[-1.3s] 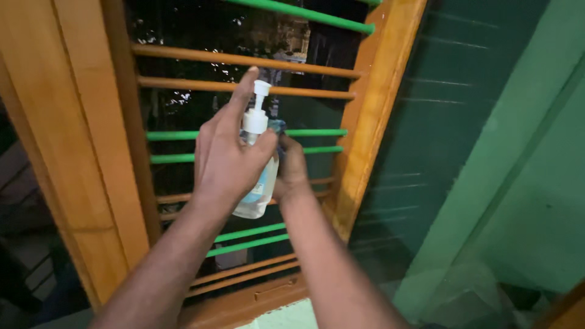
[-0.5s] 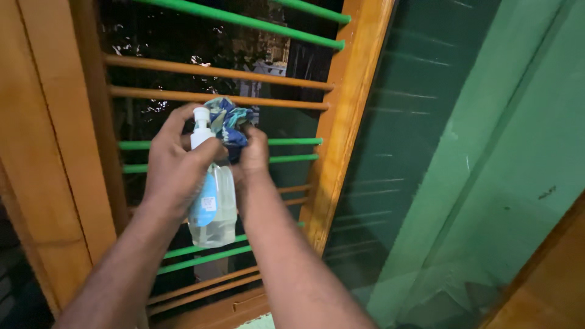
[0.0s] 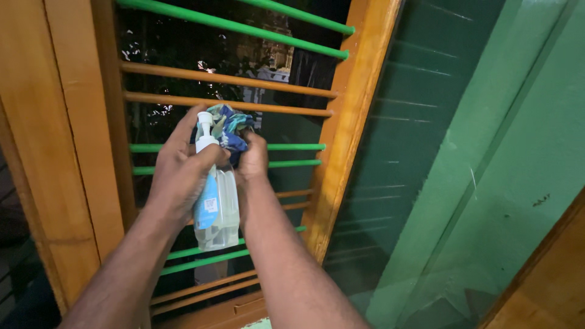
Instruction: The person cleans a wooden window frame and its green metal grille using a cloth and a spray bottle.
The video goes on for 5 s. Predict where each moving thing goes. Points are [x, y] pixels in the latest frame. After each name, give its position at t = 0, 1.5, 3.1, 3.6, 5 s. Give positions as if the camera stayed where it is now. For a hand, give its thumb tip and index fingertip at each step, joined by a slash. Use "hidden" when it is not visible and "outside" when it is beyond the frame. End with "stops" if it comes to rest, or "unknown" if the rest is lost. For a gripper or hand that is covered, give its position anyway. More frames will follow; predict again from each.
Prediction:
clear spray bottle with white pump: [216, 196] [195, 215] hidden hidden hidden
blue patterned cloth: [231, 130] [221, 148] [178, 53] [245, 60] hidden
left hand: [223, 156]/[210, 107] [208, 169]/[208, 135] [140, 288]/[119, 273] [200, 84]/[188, 63] [164, 0]/[173, 15]
right hand: [246, 127]/[228, 121] [232, 141]/[209, 141] [180, 73]/[188, 56] [241, 75]/[247, 67] [162, 72]/[166, 58]

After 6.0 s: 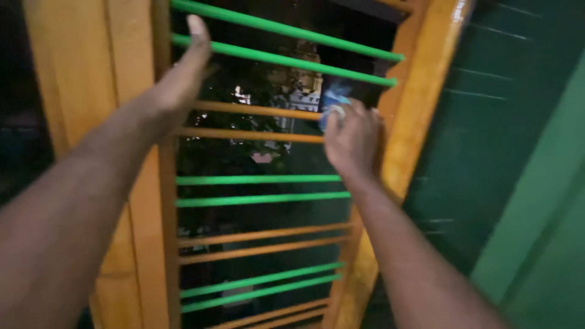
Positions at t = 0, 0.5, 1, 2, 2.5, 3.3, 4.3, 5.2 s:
blue patterned cloth: [335, 105] [267, 88] [293, 89] [338, 93] [340, 97] [323, 90] [287, 111] [329, 133]
left hand: [196, 27]/[200, 36] [193, 32]/[195, 40] [202, 39]/[188, 50] [193, 119]/[175, 105] [196, 112]/[177, 112] [189, 113]/[177, 116] [200, 129]/[201, 90] [237, 146]/[235, 122]
right hand: [331, 108]/[337, 101] [271, 111]/[276, 112] [200, 117]/[195, 98] [330, 103]/[335, 99] [347, 99]/[344, 98] [285, 118]/[285, 111] [295, 133]/[287, 119] [338, 135]/[347, 120]

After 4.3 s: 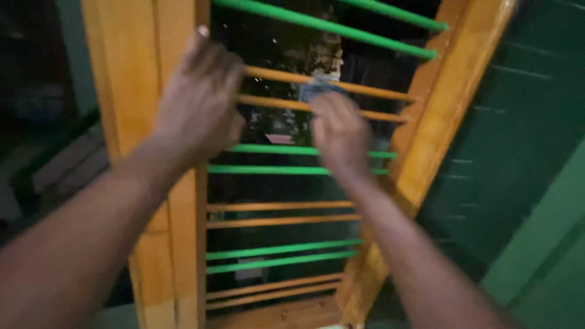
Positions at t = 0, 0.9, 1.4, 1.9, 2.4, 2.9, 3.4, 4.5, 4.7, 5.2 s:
blue patterned cloth: [319, 90] [359, 114] [290, 103] [276, 96] [315, 108] [384, 105] [337, 115] [290, 117] [359, 117] [341, 119]
left hand: [231, 104]/[234, 63] [267, 123]/[265, 98] [252, 125]/[268, 97] [257, 125]/[261, 113] [260, 130]/[255, 105] [242, 115]/[264, 92] [247, 118]/[269, 98] [254, 112]/[268, 99] [251, 110]/[264, 97] [249, 108]/[264, 94]
right hand: [325, 113]/[318, 98] [369, 117]/[379, 101] [306, 112]/[303, 93] [284, 115]/[279, 88] [320, 124]/[324, 103] [393, 116]/[385, 91] [355, 123]/[349, 103] [319, 121]/[304, 106] [374, 114]/[368, 100] [366, 128]/[359, 105]

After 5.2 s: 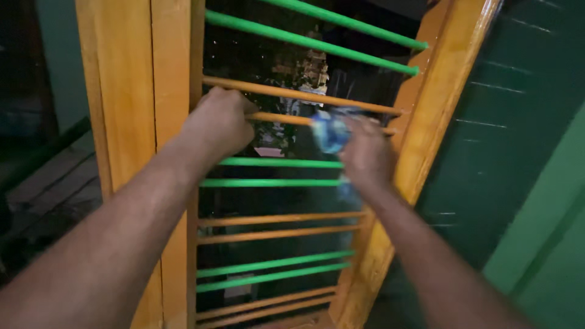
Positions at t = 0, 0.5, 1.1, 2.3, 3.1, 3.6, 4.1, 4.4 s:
blue patterned cloth: [331, 132] [287, 134] [276, 140] [302, 160] [339, 151] [307, 159] [256, 142] [348, 155]
left hand: [243, 121]/[257, 108] [245, 130]/[261, 120] [235, 146]/[252, 108] [237, 170]/[240, 141] [232, 172]/[225, 140] [233, 166]/[219, 143] [230, 162]/[218, 143] [226, 166]/[219, 141]
right hand: [355, 140]/[347, 118] [321, 136]/[309, 118] [299, 174]/[288, 157] [319, 150]/[320, 149] [346, 146]/[345, 144] [320, 145]/[318, 149] [271, 145]/[271, 142] [357, 137]/[357, 134]

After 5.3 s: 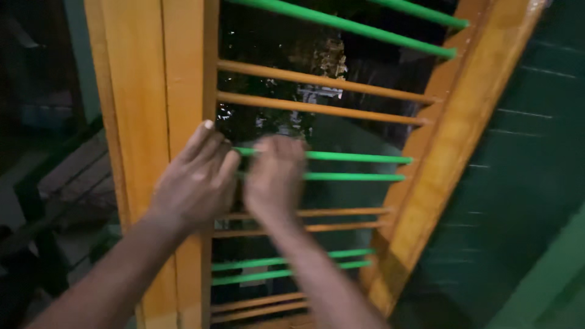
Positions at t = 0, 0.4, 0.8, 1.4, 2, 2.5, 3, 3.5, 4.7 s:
blue patterned cloth: [370, 160] [369, 159] [300, 173] [293, 171] [273, 169] [276, 141] [338, 171] [357, 176] [279, 174]
left hand: [234, 168]/[232, 153] [237, 159]/[229, 154] [235, 167]/[229, 159] [227, 168]/[225, 159] [226, 173]/[224, 166] [225, 171]/[223, 161] [228, 173]/[223, 160] [232, 170]/[234, 149] [233, 194]/[218, 170]
right hand: [275, 154]/[276, 151] [381, 141]/[379, 147] [321, 155]/[315, 151] [314, 155]/[309, 147] [282, 155]/[277, 151] [285, 153]/[282, 152] [346, 138]/[344, 147] [363, 150]/[358, 152] [303, 181]/[299, 167]

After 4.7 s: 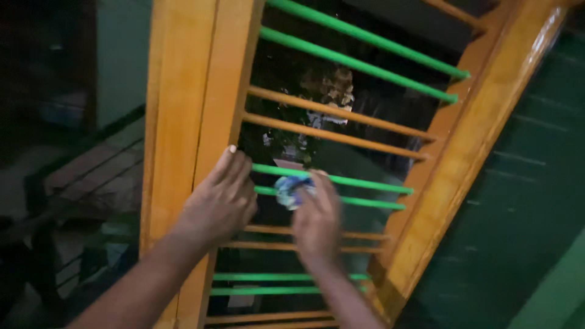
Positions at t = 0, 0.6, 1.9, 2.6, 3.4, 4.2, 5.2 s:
blue patterned cloth: [293, 190] [362, 194] [307, 182] [306, 181] [272, 171] [292, 178] [343, 189]
left hand: [249, 205]/[238, 180] [255, 201]/[240, 187] [283, 208]/[267, 162] [262, 189]/[243, 179] [259, 184]/[249, 175] [248, 181]/[242, 173] [259, 182]/[244, 186]
right hand: [315, 199]/[313, 186] [317, 203]/[316, 193] [305, 200]/[304, 186] [314, 197]/[309, 184] [286, 196]/[281, 178] [313, 205]/[312, 178] [352, 205]/[345, 187]

